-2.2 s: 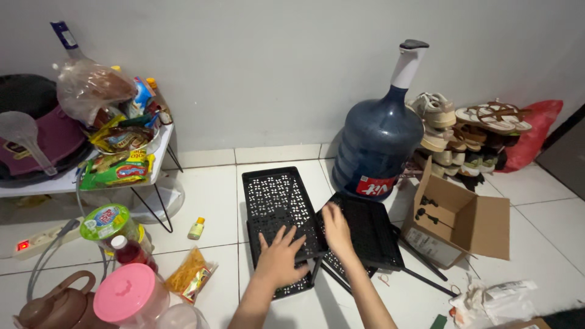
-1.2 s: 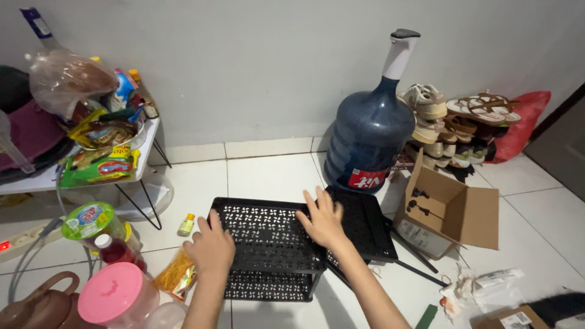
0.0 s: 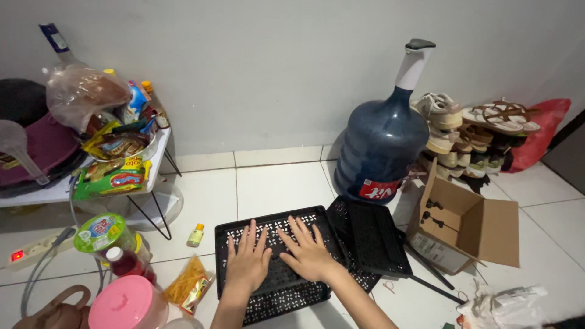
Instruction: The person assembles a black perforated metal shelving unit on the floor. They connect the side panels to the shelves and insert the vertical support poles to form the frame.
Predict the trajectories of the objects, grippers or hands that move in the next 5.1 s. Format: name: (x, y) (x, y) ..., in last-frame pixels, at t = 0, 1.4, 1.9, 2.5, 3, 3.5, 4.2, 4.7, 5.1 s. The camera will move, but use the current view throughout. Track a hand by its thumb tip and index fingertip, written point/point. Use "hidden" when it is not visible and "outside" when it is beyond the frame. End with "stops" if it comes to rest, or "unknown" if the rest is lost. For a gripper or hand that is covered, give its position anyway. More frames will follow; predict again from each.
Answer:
black perforated two-tier rack: (277, 256) (283, 261) (289, 259) (286, 260) (291, 264) (291, 267) (276, 277) stops
black support pole: (363, 303) (363, 303) (361, 301) (388, 223) (237, 232) (205, 226) (201, 226) (187, 228) (186, 230)
left hand: (270, 249)/(264, 228) (324, 283)/(318, 249) (298, 236)/(286, 221) (233, 264)/(221, 239) (236, 261)/(221, 238) (237, 262)/(221, 239) (223, 198)/(226, 189) (220, 201)/(225, 202) (221, 202)/(223, 191)
right hand: (282, 256)/(280, 231) (366, 286)/(368, 287) (357, 312)/(360, 292) (338, 211)/(336, 212) (234, 228)/(236, 228) (219, 229)/(228, 226) (226, 232)/(226, 225) (185, 131)/(202, 84) (151, 184)/(164, 134)

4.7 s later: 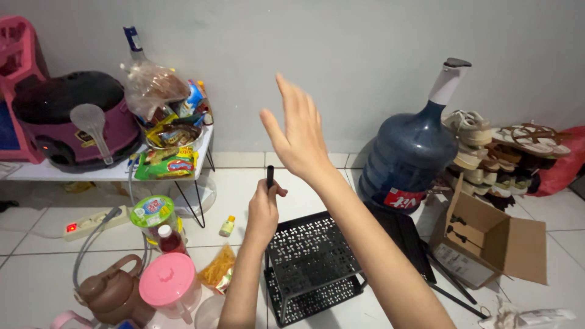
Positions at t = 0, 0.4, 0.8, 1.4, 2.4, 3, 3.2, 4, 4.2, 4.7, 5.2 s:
black perforated two-tier rack: (315, 260) (315, 260) (315, 260) (328, 262) (320, 265) (320, 265) (320, 265) (331, 264) (328, 261) (329, 267) (328, 257)
left hand: (272, 186)/(275, 187) (272, 187)/(274, 178) (275, 184)/(277, 183) (270, 191)/(273, 205) (285, 193)/(286, 197) (286, 197)/(287, 196) (283, 194)/(284, 197) (277, 242)/(270, 230) (275, 241)/(272, 232) (276, 242)/(273, 235) (285, 247)/(275, 233)
right hand: (265, 117)/(282, 79) (221, 163)/(234, 122) (270, 146)/(270, 125) (308, 221)/(319, 219) (229, 138)/(243, 107) (236, 151)/(244, 129) (250, 139)/(245, 142) (267, 185)/(275, 207) (264, 189)/(274, 211) (278, 184)/(277, 208) (265, 186)/(275, 208)

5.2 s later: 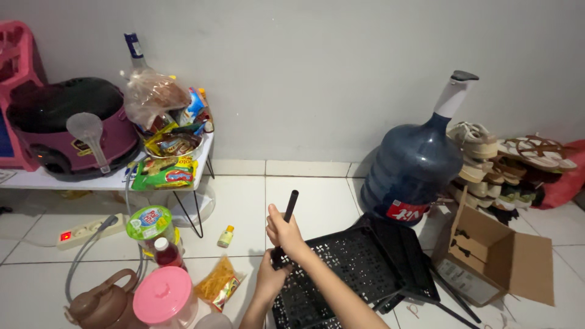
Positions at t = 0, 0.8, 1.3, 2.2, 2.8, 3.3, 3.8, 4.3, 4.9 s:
black perforated two-tier rack: (336, 279) (337, 282) (339, 278) (337, 272) (337, 272) (337, 272) (337, 272) (351, 276) (353, 276)
black support pole: hidden hidden hidden hidden hidden (386, 258) (403, 258) (424, 221) (403, 205)
left hand: (291, 266)/(281, 251) (291, 266)/(279, 251) (293, 263)/(280, 252) (297, 263)/(266, 243) (401, 267)/(406, 247) (385, 289)/(382, 268) (392, 237)/(389, 225) (366, 255)/(355, 234) (369, 256)/(356, 232)
right hand: (272, 205)/(282, 228) (255, 228)/(272, 236) (268, 208)/(273, 230) (343, 236)/(349, 218) (391, 252)/(397, 247) (377, 281)/(381, 278) (399, 274)/(404, 278) (420, 204)/(416, 204) (391, 197)/(396, 220)

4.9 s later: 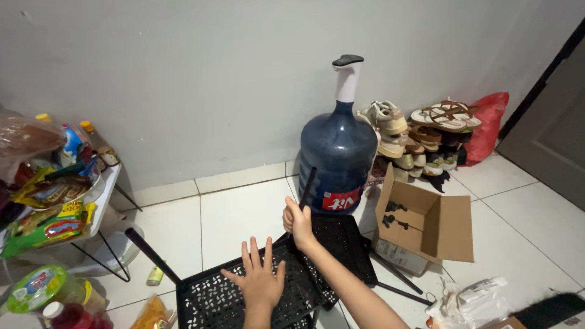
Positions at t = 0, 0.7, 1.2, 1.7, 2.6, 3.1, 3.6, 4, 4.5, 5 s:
black perforated two-tier rack: (249, 294) (240, 291) (239, 295) (239, 291) (241, 292) (238, 292) (242, 287) (242, 289) (236, 291) (242, 291)
black support pole: (303, 203) (298, 202) (284, 212) (286, 218) (288, 209) (285, 211) (285, 208) (285, 212) (286, 208) (281, 208)
left hand: (281, 261)/(268, 239) (279, 260)/(264, 238) (267, 255)/(262, 249) stops
right hand: (289, 197)/(298, 219) (292, 195)/(298, 220) (278, 209)/(283, 226) (278, 211)/(281, 230) (283, 199)/(288, 220) (272, 210)/(279, 222) (269, 211)/(286, 225) (278, 204)/(280, 225) (272, 212)/(284, 223) (268, 201)/(284, 219)

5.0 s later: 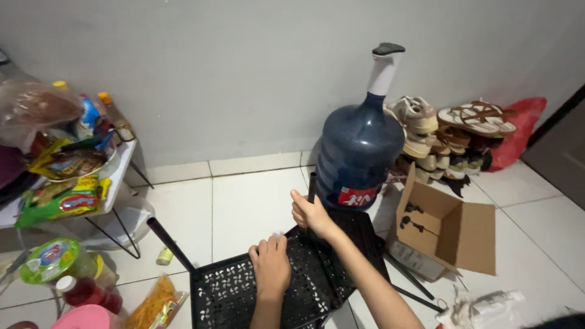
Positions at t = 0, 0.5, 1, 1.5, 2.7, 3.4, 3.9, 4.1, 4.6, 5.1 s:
black perforated two-tier rack: (263, 284) (261, 282) (261, 288) (262, 287) (260, 285) (266, 272) (283, 258) (281, 258) (271, 263) (255, 270)
black support pole: (311, 203) (313, 205) (311, 206) (312, 205) (290, 184) stops
black support pole: hidden hidden hidden hidden (370, 242) (354, 234) (357, 199) (362, 194) (357, 222) (348, 227)
left hand: (282, 250)/(282, 237) (281, 250)/(282, 239) (280, 249)/(281, 239) (281, 250)/(281, 236) (277, 241)/(276, 234) (272, 236)/(270, 228) (311, 252)/(289, 230) (311, 251)/(287, 232) (308, 247)/(287, 229) (301, 248)/(282, 229)
right hand: (293, 193)/(308, 212) (308, 188)/(302, 211) (292, 210)/(300, 215) (299, 195)/(304, 214) (362, 261)/(369, 256) (355, 239)/(354, 249) (355, 222)/(352, 224) (364, 219)/(359, 220) (345, 208)/(349, 231) (345, 205)/(346, 233)

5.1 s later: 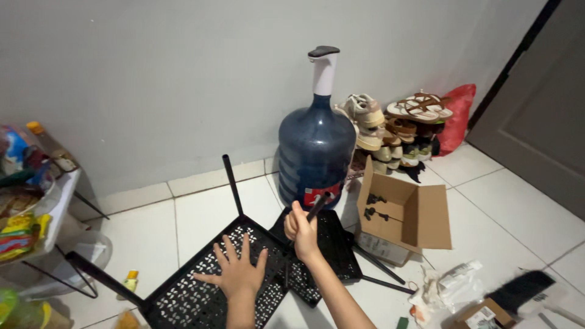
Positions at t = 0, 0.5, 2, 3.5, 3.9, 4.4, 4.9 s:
black support pole: (303, 223) (291, 230) (290, 233) (282, 239) (289, 237) (288, 239) (288, 228)
left hand: (265, 251)/(245, 236) (262, 250)/(243, 235) (267, 255)/(245, 239) (266, 260)/(247, 242) (266, 260)/(246, 242) (266, 256)/(246, 240) (291, 223)/(292, 216)
right hand: (298, 202)/(302, 229) (278, 206)/(290, 230) (286, 204)/(283, 229) (264, 217)/(282, 234) (285, 208)/(282, 231) (290, 208)/(287, 198) (232, 143)/(253, 90)

